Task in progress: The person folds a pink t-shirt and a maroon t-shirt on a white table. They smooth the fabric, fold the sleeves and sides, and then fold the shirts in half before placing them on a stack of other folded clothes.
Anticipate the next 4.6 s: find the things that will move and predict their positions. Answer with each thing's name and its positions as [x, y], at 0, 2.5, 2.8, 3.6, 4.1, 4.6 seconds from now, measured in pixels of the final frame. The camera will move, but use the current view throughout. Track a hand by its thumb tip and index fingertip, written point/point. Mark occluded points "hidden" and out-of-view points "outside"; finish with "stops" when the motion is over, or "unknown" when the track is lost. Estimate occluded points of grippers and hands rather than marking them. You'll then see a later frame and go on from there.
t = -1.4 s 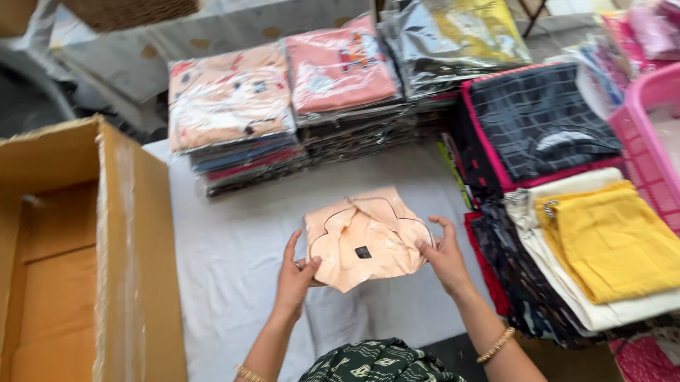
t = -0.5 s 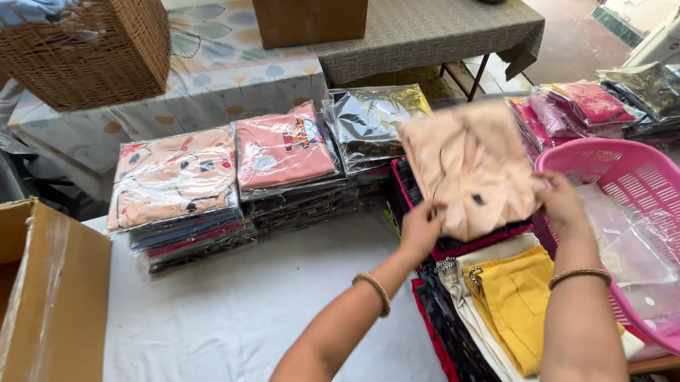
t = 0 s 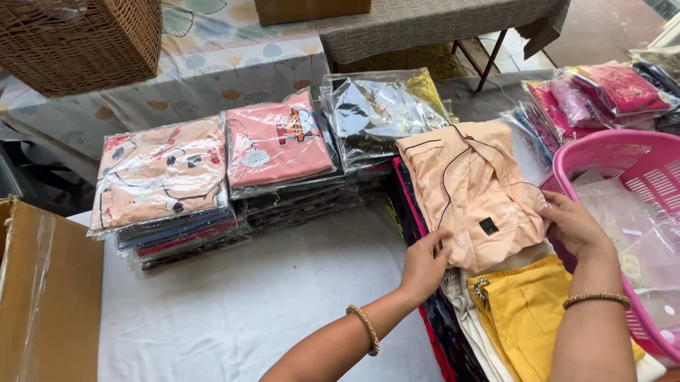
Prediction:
folded peach collared shirt: [476, 194] hidden hidden [457, 200] stops
pink t-shirt: hidden outside outside outside [259, 353] [283, 337]
left hand: [449, 245]/[448, 230] outside outside outside [238, 363]/[222, 326] [268, 362]/[269, 346]
right hand: [539, 205]/[535, 192] [285, 327]/[284, 314] [236, 379]/[239, 365] outside [364, 281]/[361, 277] [297, 335]/[289, 338]

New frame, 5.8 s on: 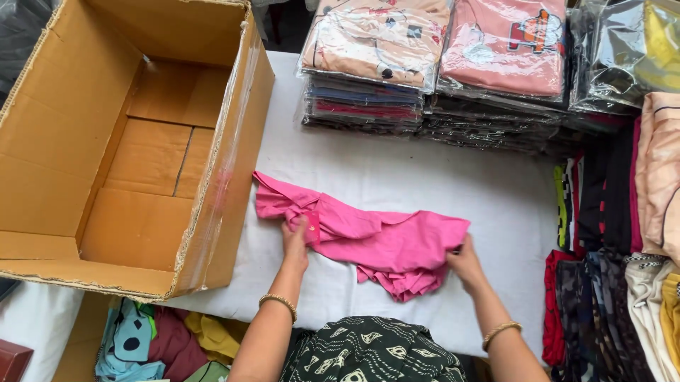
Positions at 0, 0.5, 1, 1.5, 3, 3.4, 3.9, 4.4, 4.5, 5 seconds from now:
pink t-shirt: [372, 239] [446, 200] [439, 202] [434, 228] [418, 214] [400, 200] [394, 212] [386, 227] stops
left hand: [288, 219]/[292, 212] [286, 217]/[290, 214] [392, 199]/[375, 182] [321, 277]/[330, 274] [155, 105]/[147, 94] [244, 90]/[243, 85] [260, 102]/[254, 103] [265, 206]/[260, 204] [271, 182]/[272, 183] [240, 194]/[239, 194]
right hand: [447, 250]/[460, 229] [547, 248]/[538, 234] [459, 212]/[470, 192] [440, 289]/[431, 276] [655, 202]/[664, 196] [581, 156]/[577, 146] [558, 184]/[554, 177] [515, 239]/[516, 227] [521, 225]/[520, 212] [519, 249]/[516, 240]

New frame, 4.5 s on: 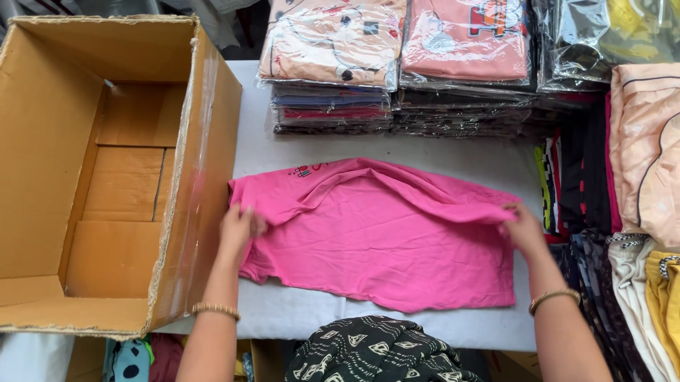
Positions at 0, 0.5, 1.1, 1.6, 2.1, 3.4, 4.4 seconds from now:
pink t-shirt: [374, 233] [373, 230] [374, 236] [377, 221] [380, 224] [383, 190] [383, 201]
empty open cardboard box: [115, 178] [115, 178] [115, 178] [101, 185] [97, 187] [114, 196] [114, 196]
left hand: [249, 206]/[251, 206] [220, 221]/[220, 220] [255, 206]/[241, 189] [176, 211]/[165, 201] [180, 227]/[162, 219] [254, 152]/[242, 145] [238, 244]/[227, 242]
right hand: [508, 218]/[505, 205] [509, 241]/[505, 233] [499, 199]/[509, 194] [453, 211]/[461, 195] [451, 218]/[460, 198] [515, 153]/[525, 148] [529, 252]/[546, 248]

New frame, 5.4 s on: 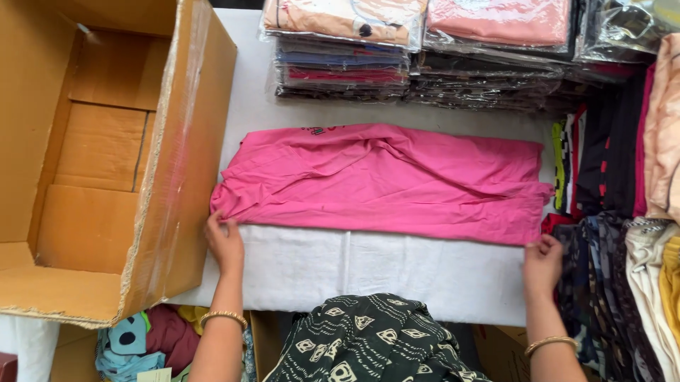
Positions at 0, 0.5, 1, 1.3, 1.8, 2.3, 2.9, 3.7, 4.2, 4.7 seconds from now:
pink t-shirt: [385, 183] [394, 186] [399, 202] [394, 196] [376, 186] [380, 194] [373, 194] [381, 192] stops
left hand: [233, 218]/[222, 210] [230, 216]/[227, 210] [230, 218]/[224, 196] [232, 232]/[231, 224] [240, 249]/[235, 237] [264, 224]/[268, 213] [251, 207]/[251, 197] [253, 251]/[251, 249] [253, 261]/[260, 252] [232, 221]/[222, 194]
right hand: [532, 241]/[545, 236] [537, 240]/[545, 234] [424, 231]/[426, 218] [318, 208]/[311, 196] [309, 170]/[304, 140] [276, 263]/[277, 258] [324, 242]/[321, 231] [317, 238]/[311, 220] [336, 236]/[332, 226] [341, 235]/[339, 225]

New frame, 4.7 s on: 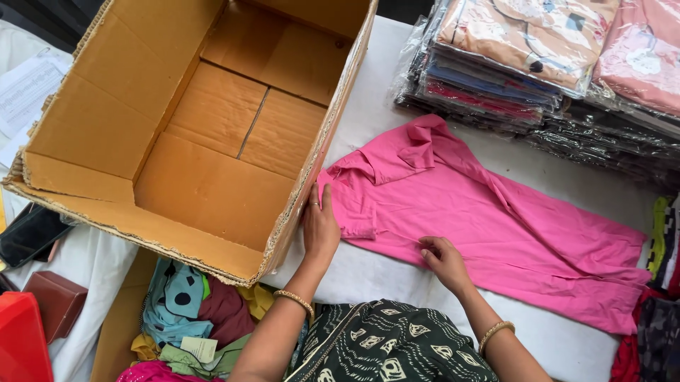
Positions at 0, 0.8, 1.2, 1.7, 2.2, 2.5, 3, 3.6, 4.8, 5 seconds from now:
pink t-shirt: [473, 223] [475, 220] [476, 221] [481, 224] [477, 224] [468, 228] [466, 228] [468, 237] [477, 239] [477, 237]
left hand: [326, 213]/[326, 184] [339, 187]/[346, 177] [347, 179]/[347, 168] [324, 225]/[316, 204] [314, 221]/[314, 202] [310, 228]/[298, 216] [319, 221]/[309, 222] [314, 230]/[288, 222] [308, 222]/[306, 217] [364, 233]/[365, 220]
right hand: [422, 252]/[420, 242] [422, 253]/[422, 235] [421, 255]/[421, 235] [421, 258]/[420, 237] [511, 292]/[521, 270] [593, 322]/[623, 320] [619, 323]/[621, 314] [521, 292]/[537, 267] [499, 296]/[521, 258] [501, 298]/[522, 259]

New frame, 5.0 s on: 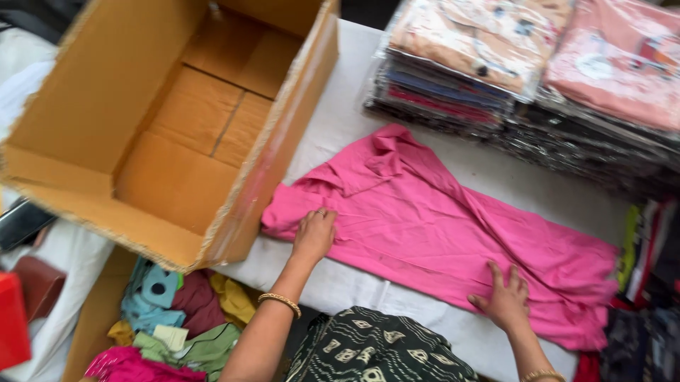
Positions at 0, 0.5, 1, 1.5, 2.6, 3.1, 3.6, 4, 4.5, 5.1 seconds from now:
pink t-shirt: [441, 236] [434, 228] [478, 246] [477, 251] [455, 241] [436, 221] [449, 228] [468, 232] [469, 228] [463, 240]
left hand: [330, 228]/[331, 216] [384, 282]/[396, 270] [459, 328]/[478, 319] [355, 230]/[348, 221] [362, 228]/[359, 201] [339, 240]/[351, 226] [400, 205]/[405, 179] [408, 144]/[400, 130] [436, 152]/[442, 136] [383, 209]/[380, 205]
right hand: [468, 299]/[491, 260] [473, 227]/[494, 194] [599, 242]/[603, 233] [405, 243]/[411, 231] [438, 210]/[439, 202] [429, 138]/[428, 127] [447, 224]/[448, 202] [553, 229]/[564, 219] [558, 228]/[563, 219] [544, 253]/[550, 246]

